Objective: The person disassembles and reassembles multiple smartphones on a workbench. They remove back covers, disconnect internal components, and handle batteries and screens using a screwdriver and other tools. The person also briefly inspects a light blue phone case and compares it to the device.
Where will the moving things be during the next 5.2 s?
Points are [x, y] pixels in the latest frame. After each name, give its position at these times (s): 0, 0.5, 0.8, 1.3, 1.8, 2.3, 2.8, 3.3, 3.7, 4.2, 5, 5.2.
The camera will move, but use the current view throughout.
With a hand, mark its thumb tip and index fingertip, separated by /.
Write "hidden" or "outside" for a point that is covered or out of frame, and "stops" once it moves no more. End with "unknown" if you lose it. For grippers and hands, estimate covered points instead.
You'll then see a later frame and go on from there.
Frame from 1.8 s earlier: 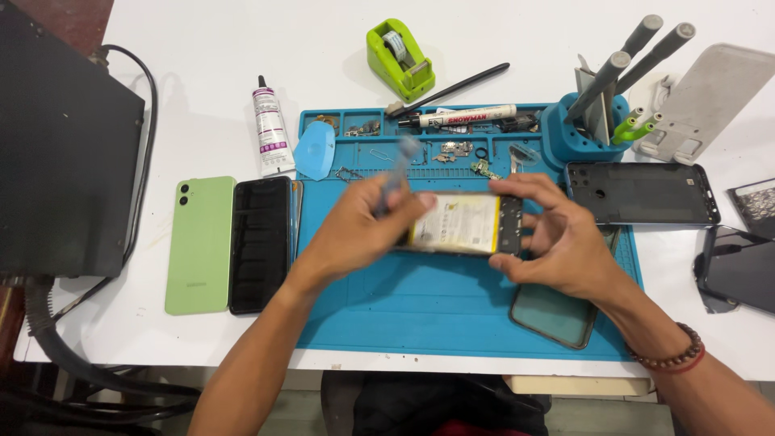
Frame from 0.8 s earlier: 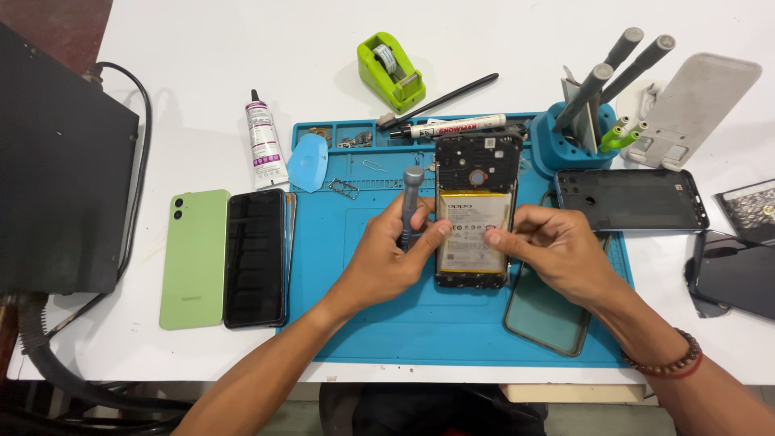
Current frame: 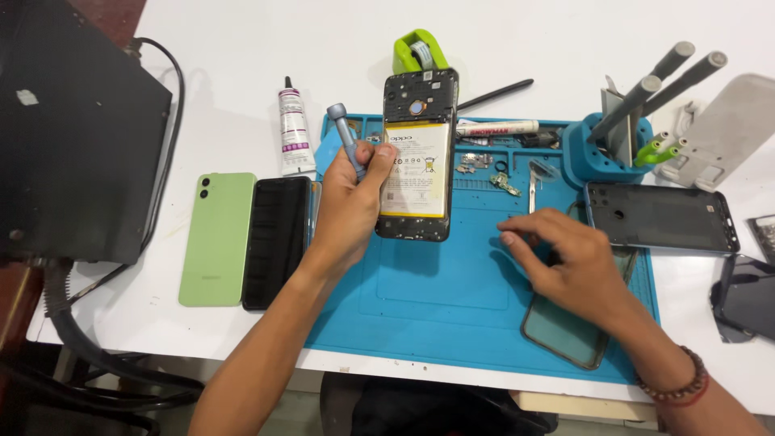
smartphone with removable back: [418, 155] [417, 172] [419, 190] [436, 249] [435, 249] [429, 250] [429, 250] [429, 250] [435, 268] stops
blue-grey precision screwdriver: [348, 143] [351, 145] [365, 149] [422, 195] [427, 190] [388, 44] [386, 33] [374, 180] [371, 206] [357, 215] stops
lime green tape dispenser: [419, 53] [419, 53] [419, 53] [419, 53] [419, 53] [413, 72] [405, 64] [394, 78] stops
left hand: [385, 147]/[374, 163] [387, 149]/[373, 167] [401, 164]/[386, 178] [439, 234]/[409, 219] [435, 226]/[411, 212] [423, 109]/[380, 37] [418, 97]/[376, 57] [383, 215]/[360, 210] [389, 248]/[363, 232] [381, 254]/[354, 246] stops
right hand: [508, 241]/[506, 229] [478, 251]/[459, 218] [494, 233]/[482, 191] [442, 90]/[456, 97] [426, 69]/[436, 71] [424, 71]/[431, 81] [432, 83]/[446, 89] [423, 199]/[430, 203] [397, 234]/[406, 232] [388, 246]/[397, 246] [400, 257]/[428, 238] [396, 259]/[444, 240]

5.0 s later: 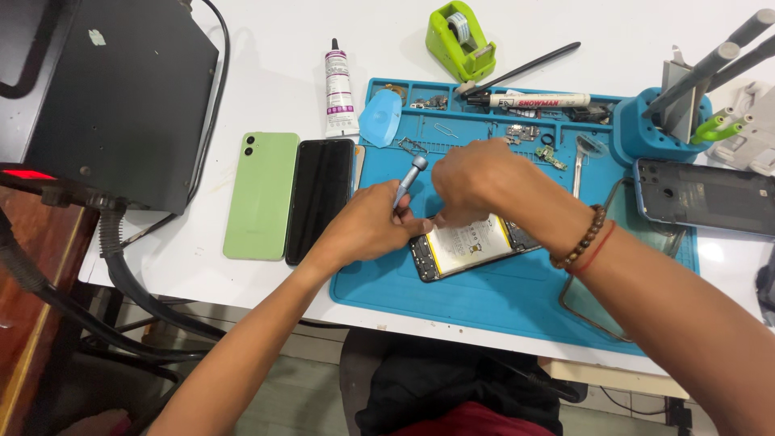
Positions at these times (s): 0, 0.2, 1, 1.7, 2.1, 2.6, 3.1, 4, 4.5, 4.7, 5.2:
smartphone with removable back: [477, 242] [479, 241] [484, 231] [484, 231] [484, 231] [487, 234] [487, 235] [481, 237] [479, 219] [483, 208] [488, 211]
blue-grey precision screwdriver: [407, 183] [405, 185] [414, 109] outside [457, 5] [447, 162] [447, 162] [457, 165] [460, 189] [459, 168] [418, 6]
lime green tape dispenser: [460, 42] [460, 42] [460, 42] [470, 27] [475, 38] [467, 38] [467, 38] [467, 38] [467, 38] [467, 38] [459, 39]
left hand: [429, 227]/[396, 218] [428, 223]/[396, 216] [440, 148]/[410, 147] [447, 25]/[440, 20] [460, 42]/[448, 30] [470, 209]/[434, 198] [467, 211]/[434, 196] [469, 211]/[440, 199] [449, 263]/[439, 208] [449, 239]/[438, 185] [442, 45]/[424, 40]
right hand: [446, 228]/[476, 210] [443, 230]/[492, 213] [469, 48]/[480, 48] [489, 57]/[494, 66] [501, 58]/[509, 63] [486, 200]/[496, 202] [481, 209]/[493, 206] [483, 213]/[528, 204] [500, 263]/[486, 181] [497, 202]/[498, 154] [473, 40]/[482, 42]

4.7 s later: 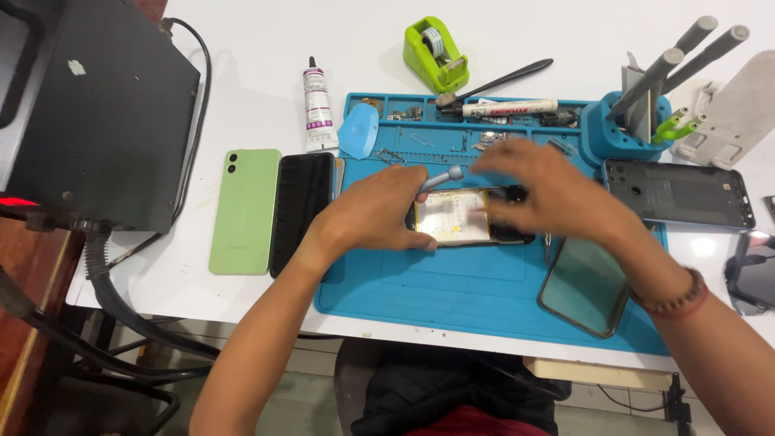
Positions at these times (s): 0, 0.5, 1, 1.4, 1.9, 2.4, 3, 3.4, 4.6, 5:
blue-grey precision screwdriver: [437, 180] [393, 31] [416, 27] [417, 29] [457, 180] [445, 171] [441, 172] [445, 172] [439, 175] [435, 170]
left hand: [431, 248]/[418, 197] [417, 65]/[401, 61] [423, 51]/[415, 21] [430, 59]/[415, 24] [451, 252]/[433, 204] [447, 237]/[427, 200] [445, 237]/[426, 201] [445, 239]/[426, 201] [446, 235]/[419, 203] [449, 222]/[420, 199]
right hand: [475, 211]/[474, 165] [447, 59]/[456, 60] [461, 68]/[467, 78] [472, 60]/[482, 59] [468, 233]/[464, 197] [478, 207]/[477, 199] [462, 233]/[463, 234] [464, 239]/[476, 242] [487, 263]/[469, 235] [493, 238]/[487, 189]

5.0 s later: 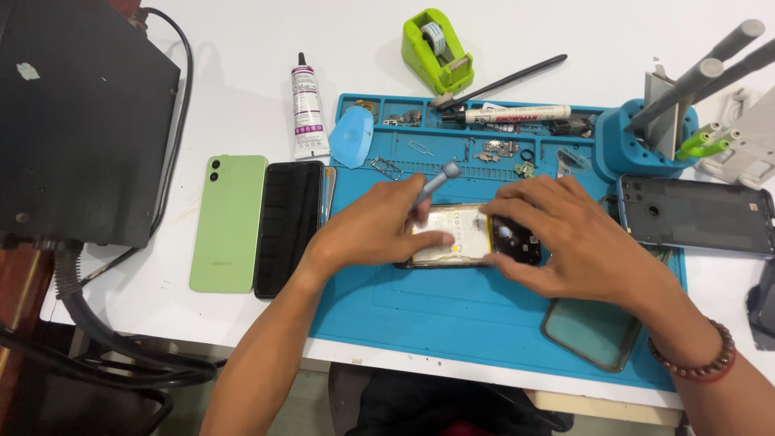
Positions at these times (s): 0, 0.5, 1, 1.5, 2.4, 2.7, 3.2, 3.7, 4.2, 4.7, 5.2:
smartphone with removable back: [467, 235] [473, 237] [489, 183] [496, 189] [470, 199] [457, 189] [434, 188] [466, 181] [470, 179] [465, 175] [489, 179]
light blue phone back cover: [697, 214] [697, 214] [697, 214] [697, 214] [713, 208] [703, 195] [506, 187] [506, 184] [512, 178] [510, 173] [528, 121]
blue-grey precision screwdriver: [434, 184] [395, 180] [385, 198] stops
left hand: [448, 245]/[416, 219] [400, 189]/[382, 156] [465, 201]/[471, 195] [479, 213]/[493, 192] [490, 231]/[486, 174] [421, 161]/[507, 168] [401, 166]/[464, 173] [471, 207]/[457, 141] [488, 213]/[445, 129] [488, 211]/[430, 121] [483, 211]/[469, 164]
right hand: [496, 266]/[490, 211] [506, 279]/[497, 184] [540, 226]/[531, 168] [529, 220]/[513, 199] [701, 256]/[712, 236] [769, 245]/outside [506, 172]/[511, 101] [529, 172]/[505, 120] [546, 168]/[478, 144] [527, 175]/[469, 157] [546, 165]/[537, 144]

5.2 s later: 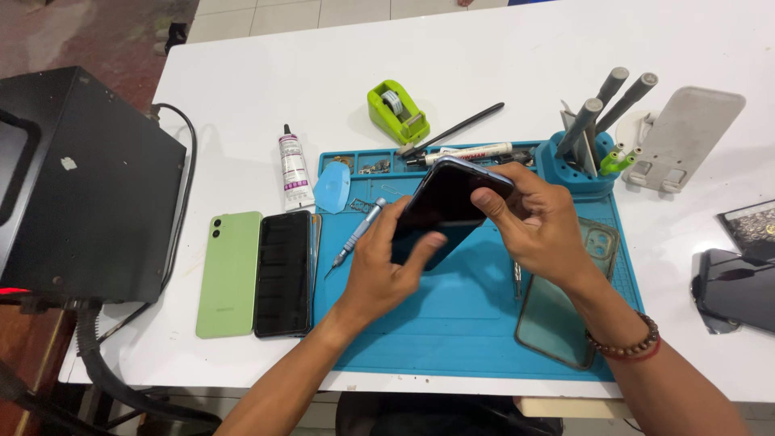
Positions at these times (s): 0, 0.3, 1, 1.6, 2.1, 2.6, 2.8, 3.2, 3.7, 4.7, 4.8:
smartphone with removable back: [446, 213] [449, 223] [436, 218] [433, 216] [482, 224] [459, 247] [449, 248] [444, 239] [468, 224] [447, 211] [441, 211]
light blue phone back cover: [466, 165] [449, 199] [435, 216] [432, 210] [487, 220] [459, 246] [448, 247] [443, 240] [480, 165] [446, 211] [440, 211]
left hand: [435, 236]/[420, 201] [422, 231]/[423, 210] [420, 240]/[411, 203] [408, 240]/[399, 197] [454, 266]/[446, 202] [442, 257]/[449, 235] [444, 271]/[440, 232] [431, 255]/[422, 226] [443, 251]/[443, 218] [435, 239]/[435, 202] [439, 244]/[424, 206]
right hand: [477, 195]/[471, 181] [474, 203]/[468, 179] [473, 214]/[472, 193] [461, 214]/[462, 193] [482, 244]/[496, 215] [475, 251]/[469, 234] [492, 236]/[493, 223] [478, 243]/[482, 220] [488, 232]/[491, 200] [512, 193]/[466, 188] [502, 210]/[460, 198]

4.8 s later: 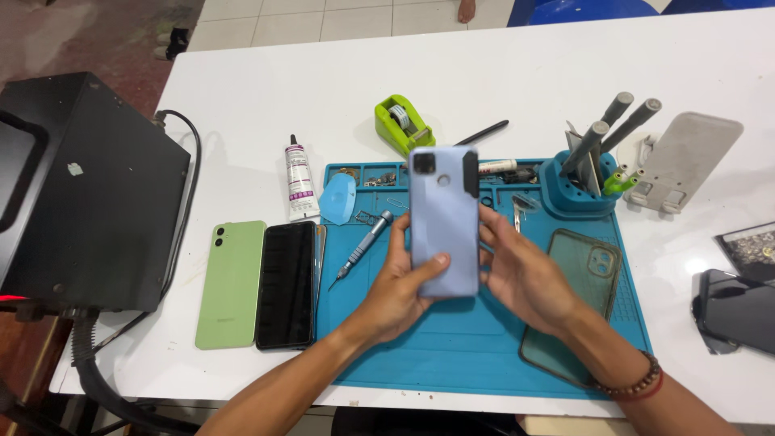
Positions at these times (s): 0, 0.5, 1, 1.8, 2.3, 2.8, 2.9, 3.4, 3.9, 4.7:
smartphone with removable back: [444, 222] [481, 264] [481, 271] [483, 269] [464, 246] [470, 248] [474, 249] [472, 248] [482, 247] [532, 211]
light blue phone back cover: [444, 222] [481, 264] [481, 271] [483, 269] [464, 246] [488, 235] [492, 237] [481, 248] hidden hidden
blue-grey precision screwdriver: [362, 247] [362, 247] [362, 247] [362, 247] [362, 247] [362, 247] [362, 247] [362, 247] [362, 247] [449, 194]
left hand: [442, 255]/[426, 216] [472, 296]/[460, 239] [475, 303]/[458, 246] [476, 298]/[463, 248] [450, 270]/[445, 220] [481, 300]/[467, 229] [481, 300]/[467, 230] [473, 304]/[460, 223] [467, 288]/[446, 210] [432, 201]/[433, 196]
right hand: [505, 222]/[463, 209] [499, 228]/[490, 217] [484, 234]/[488, 218] [495, 222]/[498, 214] [473, 238]/[501, 188] [491, 250]/[465, 225] [502, 252]/[467, 226] [491, 264]/[471, 207] [502, 226]/[477, 214] [550, 191]/[536, 173]

